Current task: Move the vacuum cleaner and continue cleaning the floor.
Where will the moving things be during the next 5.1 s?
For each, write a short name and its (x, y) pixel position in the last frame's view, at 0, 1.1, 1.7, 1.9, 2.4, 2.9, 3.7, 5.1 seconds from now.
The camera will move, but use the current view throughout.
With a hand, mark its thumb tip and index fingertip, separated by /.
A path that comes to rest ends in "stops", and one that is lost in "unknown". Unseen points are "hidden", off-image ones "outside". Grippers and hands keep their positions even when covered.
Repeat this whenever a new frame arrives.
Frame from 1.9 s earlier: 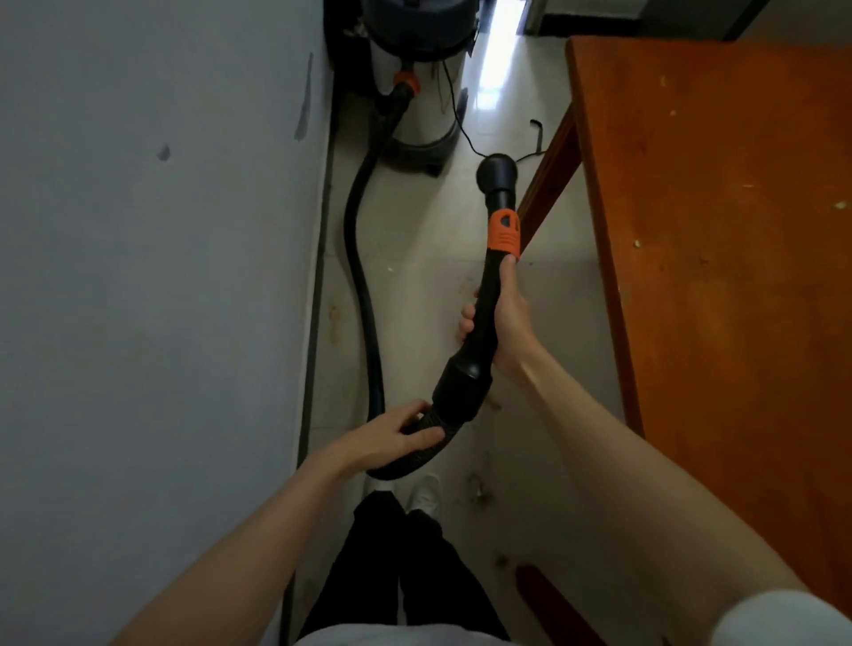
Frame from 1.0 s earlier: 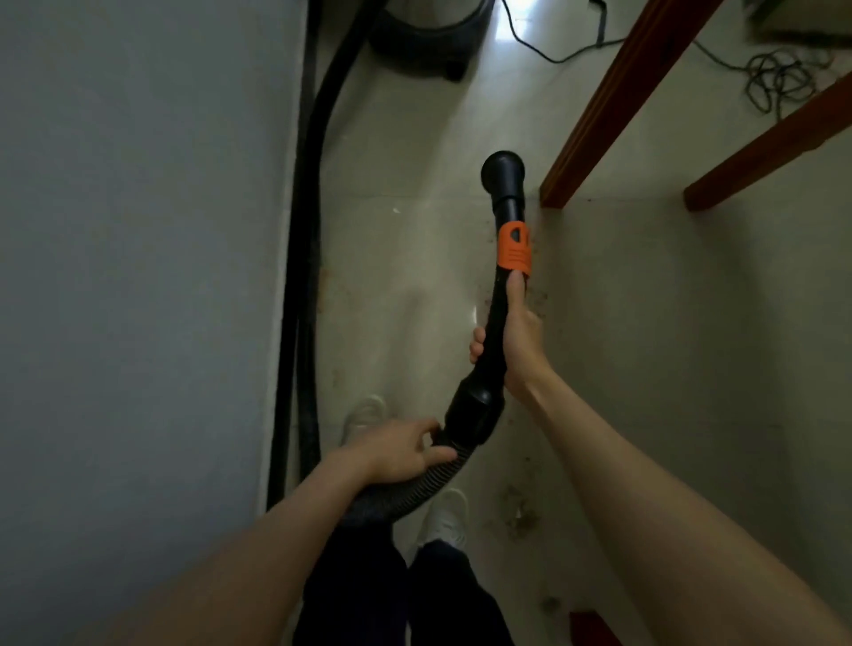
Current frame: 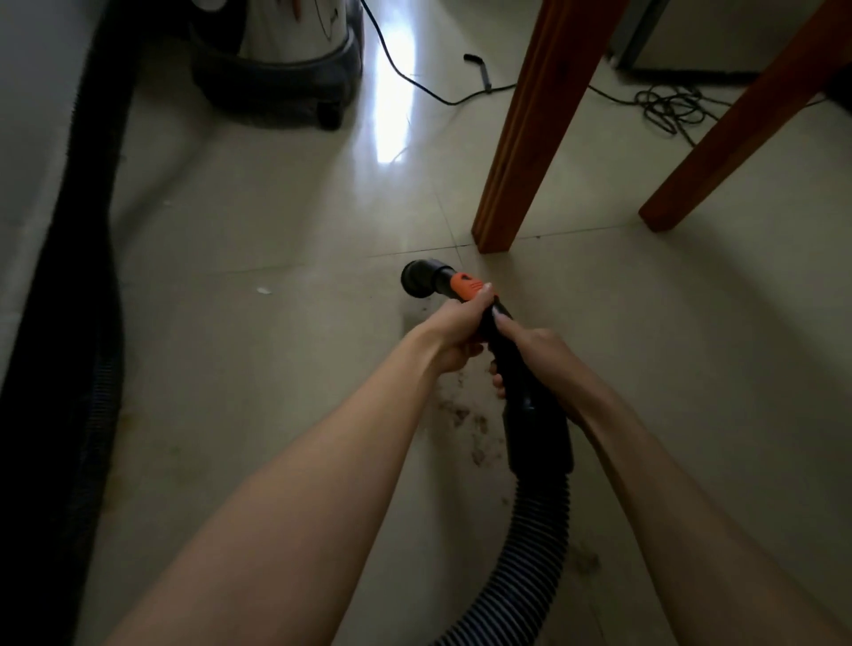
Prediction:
black vacuum hose wand with orange collar and round brush: (503, 340) (470, 281) (459, 272) (462, 275) (509, 304) (530, 298) (580, 322) (579, 344)
left hand: (491, 284)/(488, 303) (455, 239)/(445, 260) (443, 236)/(442, 255) (448, 238)/(451, 257) (493, 268)/(495, 284) (517, 266)/(514, 280) (570, 292)/(563, 303) (568, 312)/(563, 324)
right hand: (489, 314)/(479, 351) (455, 265)/(456, 291) (444, 256)/(449, 278) (448, 259)/(449, 284) (496, 288)/(497, 317) (520, 285)/(523, 310) (567, 313)/(564, 338) (576, 337)/(555, 360)

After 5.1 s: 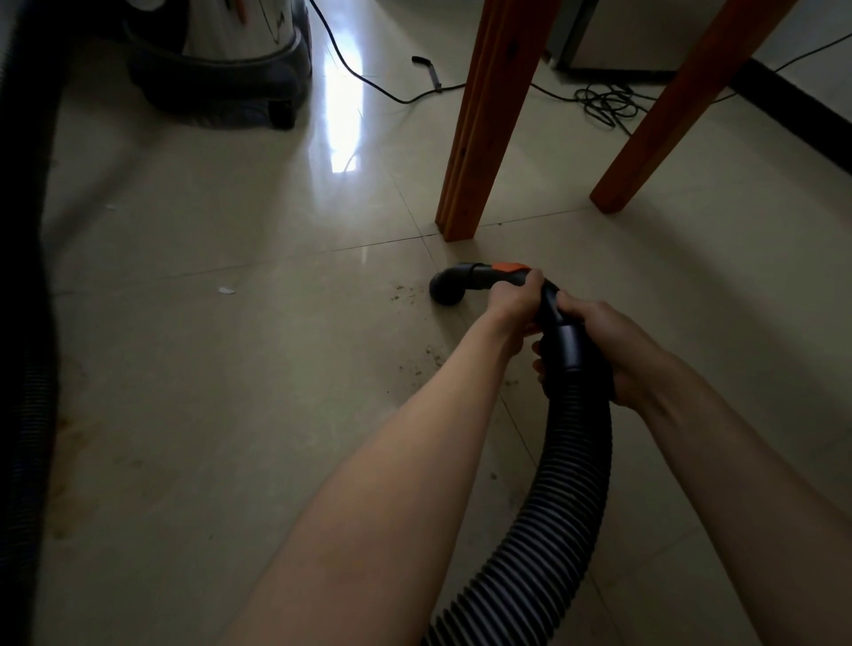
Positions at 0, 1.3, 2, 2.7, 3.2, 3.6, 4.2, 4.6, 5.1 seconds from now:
black vacuum hose wand with orange collar and round brush: (552, 306) (509, 309) (517, 322) (592, 352) (593, 358) (583, 346) (509, 344) (504, 396) (552, 464)
left hand: (539, 277)/(535, 292) (501, 282)/(490, 292) (499, 294)/(492, 307) (586, 324)/(575, 338) (592, 327)/(584, 343) (586, 320)/(584, 333) (504, 299)/(495, 325) (496, 357)/(483, 372) (539, 425)/(540, 445)
right hand: (551, 296)/(531, 323) (512, 302)/(491, 334) (516, 318)/(511, 352) (590, 345)/(581, 371) (595, 350)/(580, 380) (584, 335)/(567, 360) (512, 355)/(502, 396) (515, 418)/(510, 458) (553, 475)/(557, 508)

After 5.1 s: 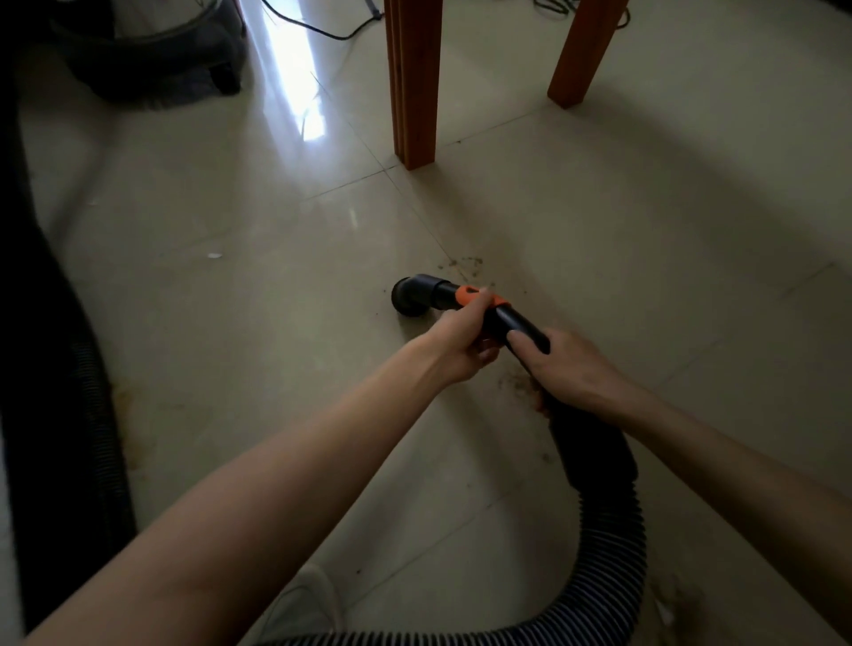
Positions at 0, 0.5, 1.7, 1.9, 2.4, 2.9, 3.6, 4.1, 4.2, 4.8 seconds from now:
black vacuum hose wand with orange collar and round brush: (509, 324) (489, 337) (491, 308) (507, 310) (509, 267) (469, 284) (381, 304) (403, 330) (408, 346) (427, 349)
left hand: (495, 296)/(498, 312) (469, 311)/(476, 323) (469, 283)/(475, 295) (488, 282)/(494, 293) (485, 229)/(496, 253) (468, 249)/(469, 261) (397, 243)/(407, 270) (431, 262)/(436, 297) (438, 272)/(441, 311) (462, 276)/(464, 325)
right hand: (507, 329)/(518, 358) (482, 344)/(494, 370) (484, 313)/(497, 345) (498, 304)/(512, 345) (496, 248)/(498, 287) (467, 270)/(465, 307) (395, 297)/(366, 328) (436, 239)/(412, 274) (419, 247)/(409, 273) (439, 278)/(427, 288)

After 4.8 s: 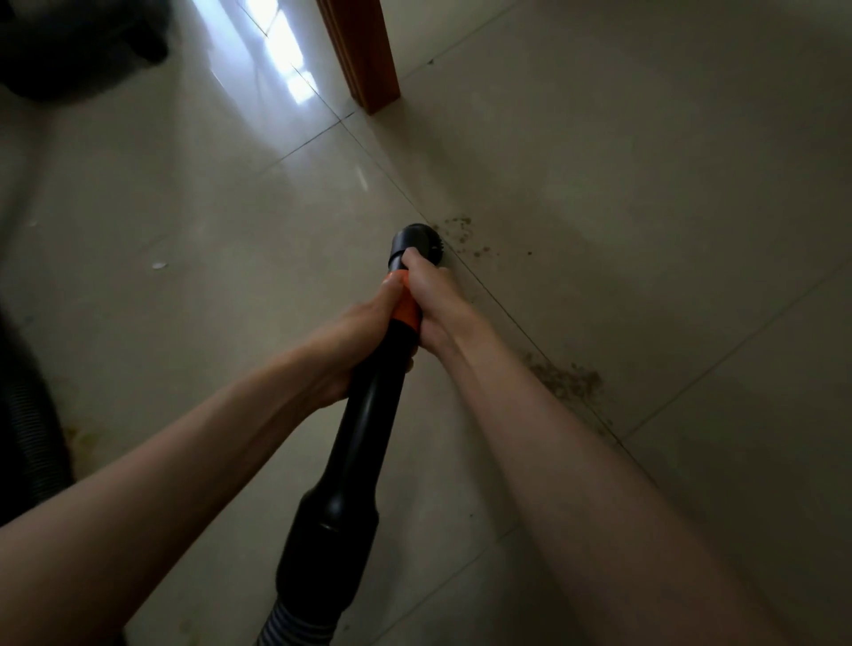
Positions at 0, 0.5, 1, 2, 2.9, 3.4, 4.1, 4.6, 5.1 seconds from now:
black vacuum hose wand with orange collar and round brush: (387, 364) (390, 314) (381, 301) (433, 284) (399, 358) (411, 341) (425, 337) (414, 371) (460, 381)
left hand: (412, 264)/(426, 331) (405, 229)/(425, 294) (391, 212)/(413, 274) (469, 192)/(474, 268) (424, 275)/(437, 348) (441, 261)/(448, 332) (459, 257)/(458, 329) (450, 292)/(449, 361) (503, 298)/(479, 314)
right hand: (400, 261)/(388, 277) (400, 216)/(381, 240) (385, 205)/(369, 225) (464, 181)/(442, 211) (427, 251)/(410, 277) (438, 234)/(413, 260) (456, 231)/(425, 261) (443, 261)/(413, 287) (488, 263)/(456, 294)

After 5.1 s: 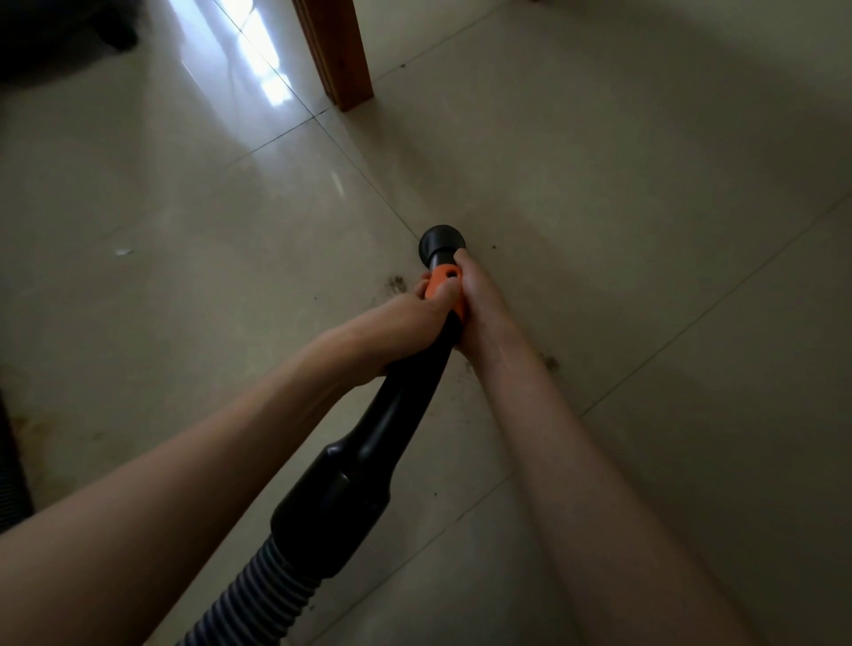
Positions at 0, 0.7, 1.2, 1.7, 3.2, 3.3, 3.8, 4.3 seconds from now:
black vacuum hose wand with orange collar and round brush: (425, 360) (453, 358) (462, 349) (526, 380) (547, 388) (550, 384) (553, 398) (526, 430)
left hand: (464, 278)/(443, 298) (499, 275)/(475, 322) (494, 264)/(477, 288) (548, 295)/(536, 345) (573, 414)/(543, 410) (577, 406)/(548, 408) (578, 424)/(556, 427) (548, 453)/(532, 451)
right hand: (453, 250)/(422, 277) (489, 248)/(458, 273) (477, 236)/(448, 260) (531, 262)/(502, 285) (475, 317)/(489, 332) (474, 316)/(490, 330) (477, 324)/(490, 340) (445, 355)/(458, 370)

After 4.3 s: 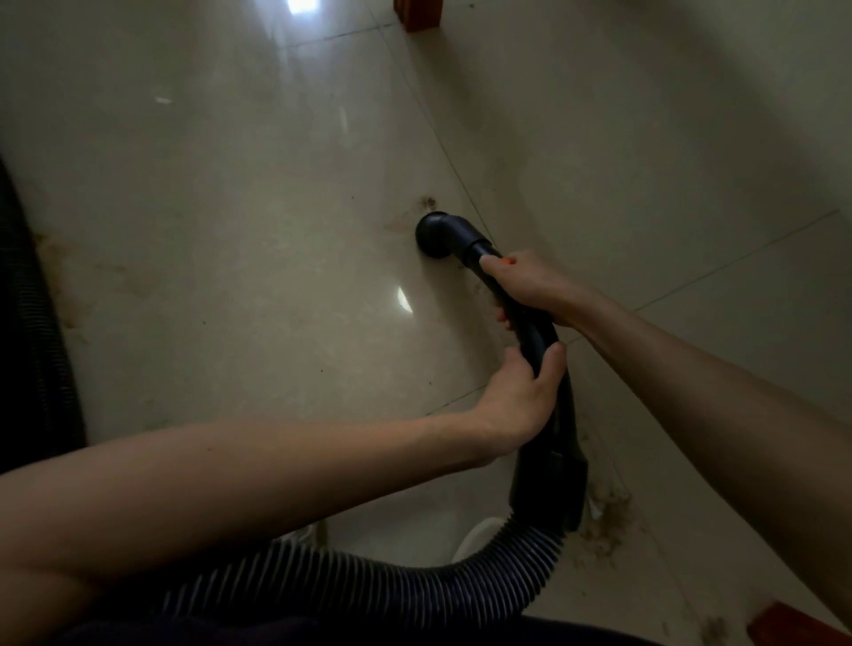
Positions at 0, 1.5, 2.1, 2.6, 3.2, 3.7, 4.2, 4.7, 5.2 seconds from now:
black vacuum hose wand with orange collar and round brush: (534, 328) (499, 277) (456, 250) (537, 237) (527, 222) (553, 260) (579, 214) (521, 229) (497, 290)
left hand: (558, 333)/(533, 345) (519, 281)/(513, 303) (474, 249)/(477, 268) (561, 233)/(561, 267) (555, 215)/(558, 252) (588, 260)/(590, 293) (600, 214)/(589, 260) (548, 221)/(549, 256) (535, 273)/(538, 305)
right hand: (480, 259)/(482, 278) (451, 220)/(458, 236) (401, 193)/(417, 209) (481, 193)/(499, 214) (470, 185)/(488, 210) (491, 219)/(508, 244) (537, 175)/(550, 197) (465, 183)/(479, 208) (415, 249)/(438, 271)

